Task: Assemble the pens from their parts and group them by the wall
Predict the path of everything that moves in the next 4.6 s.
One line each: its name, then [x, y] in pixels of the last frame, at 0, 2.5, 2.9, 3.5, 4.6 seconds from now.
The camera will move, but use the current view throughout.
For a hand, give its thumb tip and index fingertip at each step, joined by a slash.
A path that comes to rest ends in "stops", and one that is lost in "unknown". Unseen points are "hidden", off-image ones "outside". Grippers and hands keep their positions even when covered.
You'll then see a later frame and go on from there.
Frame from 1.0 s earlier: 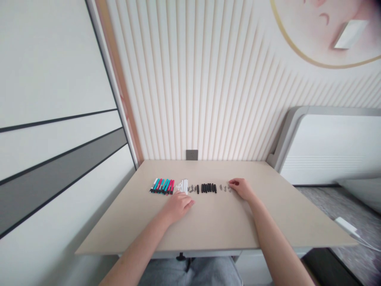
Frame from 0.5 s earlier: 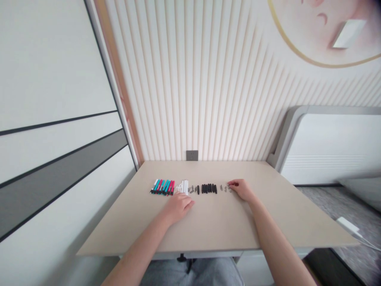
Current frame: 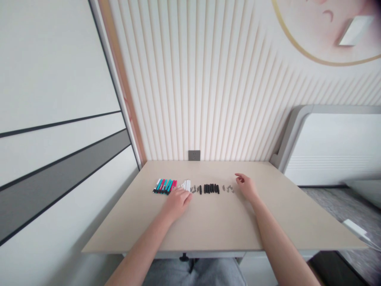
teal pen barrel: [167, 186] [167, 188] [173, 188] [193, 193] [199, 199]
left hand: [191, 194]/[188, 201] [171, 199]/[174, 179] [174, 203]/[177, 175] [186, 182]/[200, 187] [197, 199]/[200, 204]

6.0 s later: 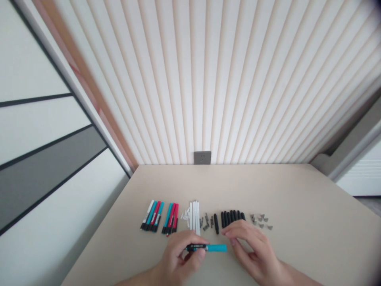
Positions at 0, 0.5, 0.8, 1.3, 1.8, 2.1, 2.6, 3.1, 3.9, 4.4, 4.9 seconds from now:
teal pen barrel: [207, 248] [204, 238] [208, 237] [209, 238] [207, 234] [211, 238] [202, 236] [218, 277] [219, 281] [217, 255] [206, 229]
white ink refill: hidden hidden hidden hidden hidden hidden hidden hidden [194, 224] [215, 208] [223, 224]
left hand: [203, 254]/[207, 250] [200, 242]/[203, 239] [206, 242]/[209, 242] [208, 244]/[210, 243] [207, 239]/[210, 237] [210, 243]/[213, 241] [201, 249]/[205, 251] outside outside [212, 264]/[215, 257] [203, 233]/[206, 231]
right hand: [235, 241]/[227, 239] [229, 245]/[224, 244] [230, 242]/[226, 240] [234, 241]/[230, 237] [231, 232]/[224, 229] [230, 239]/[227, 233] [230, 246]/[221, 242] [202, 236]/[206, 238] [197, 233]/[204, 236] [221, 211]/[214, 211] [235, 228]/[227, 223]

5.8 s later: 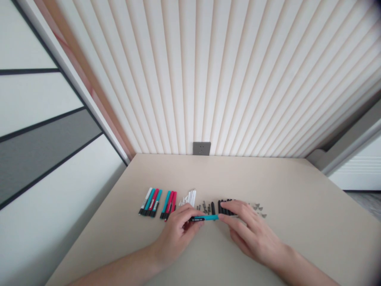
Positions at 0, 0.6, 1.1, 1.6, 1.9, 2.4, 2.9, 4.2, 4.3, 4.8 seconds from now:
teal pen barrel: [204, 218] [205, 221] [206, 226] [208, 230] [210, 234] [212, 245] [209, 234] [202, 215] stops
white ink refill: [225, 217] [227, 221] [228, 228] [233, 236] [236, 241] [239, 256] [235, 241] [224, 213] [224, 213] [224, 216]
small metal spring: hidden hidden hidden hidden hidden hidden [205, 214] [237, 212] [236, 212] [233, 216]
left hand: [202, 222]/[205, 220] [204, 225]/[206, 222] [205, 230]/[207, 227] [205, 233]/[209, 231] [206, 239]/[210, 236] [209, 251]/[212, 246] [204, 238]/[209, 234] [198, 219]/[202, 216] [198, 220]/[201, 217] [200, 221]/[203, 219]
right hand: [235, 225]/[220, 218] [241, 222]/[234, 220] [239, 227]/[240, 238] [250, 201]/[245, 200] [235, 214]/[228, 209] [209, 216]/[207, 218] [211, 214]/[211, 216] [242, 217]/[235, 213] [243, 215]/[236, 211] [241, 219]/[234, 215]

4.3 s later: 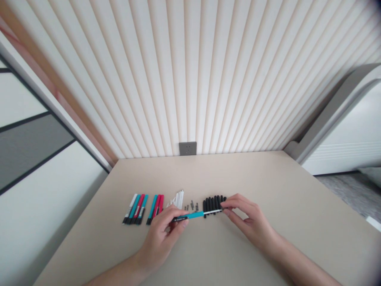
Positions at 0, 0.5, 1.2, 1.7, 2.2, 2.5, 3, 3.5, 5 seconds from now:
teal pen barrel: [189, 216] [191, 218] [196, 223] [193, 218] [194, 219] [194, 220] [194, 220] [193, 218] [196, 222]
white ink refill: [210, 211] [211, 214] [216, 221] [214, 213] [214, 215] [214, 215] [214, 215] [213, 214] hidden
small metal spring: [221, 209] [219, 213] [221, 221] [221, 211] [221, 214] [221, 214] [222, 214] [220, 212] hidden
black pen grip: [227, 203] [227, 203] [227, 203] [227, 203] [227, 203] [227, 204] [231, 201] [230, 201] [218, 214]
left hand: [185, 222]/[189, 218] [187, 223]/[191, 220] [190, 228]/[198, 219] [189, 224]/[195, 217] [189, 225]/[196, 219] [189, 225]/[196, 219] [188, 226]/[195, 219] [188, 224]/[195, 217] [191, 229]/[197, 220]
right hand: [228, 211]/[222, 208] [226, 215]/[219, 212] [225, 218]/[217, 210] [236, 197]/[233, 196] [229, 207]/[222, 198] [226, 209]/[221, 198] [230, 204]/[222, 197] [235, 195]/[235, 197] [223, 218]/[220, 211]

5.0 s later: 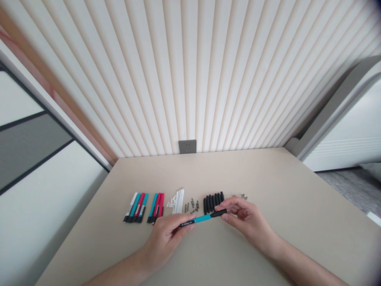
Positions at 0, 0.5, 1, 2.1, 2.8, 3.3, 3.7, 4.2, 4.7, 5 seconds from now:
silver cone pen tip: hidden hidden hidden hidden hidden hidden [236, 195] [235, 195] [235, 198] [229, 201]
left hand: [192, 227]/[197, 218] [191, 225]/[197, 217] [192, 228]/[200, 219] [190, 224]/[198, 215] [190, 225]/[197, 217] [189, 221]/[193, 214] stops
right hand: [223, 216]/[221, 209] [221, 218]/[215, 215] [223, 215]/[220, 229] [224, 218]/[220, 218] [220, 217]/[216, 220] [236, 194]/[234, 192] [235, 195]/[234, 197] [238, 194]/[240, 198] [235, 200]/[235, 202] [232, 199]/[231, 203]

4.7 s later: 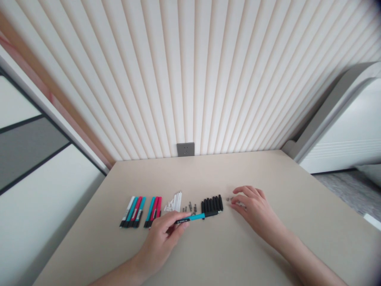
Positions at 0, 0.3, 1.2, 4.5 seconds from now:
teal pen barrel: [190, 218] [190, 218] [190, 218] [198, 211]
silver cone pen tip: [233, 201] [227, 204] [220, 214] hidden
left hand: [187, 224]/[191, 217] [186, 224]/[191, 218] [186, 223]/[190, 217] [196, 219]/[202, 210]
right hand: [232, 203]/[233, 205] [230, 202]/[229, 206] [219, 216]/[215, 215] [199, 212]/[195, 190]

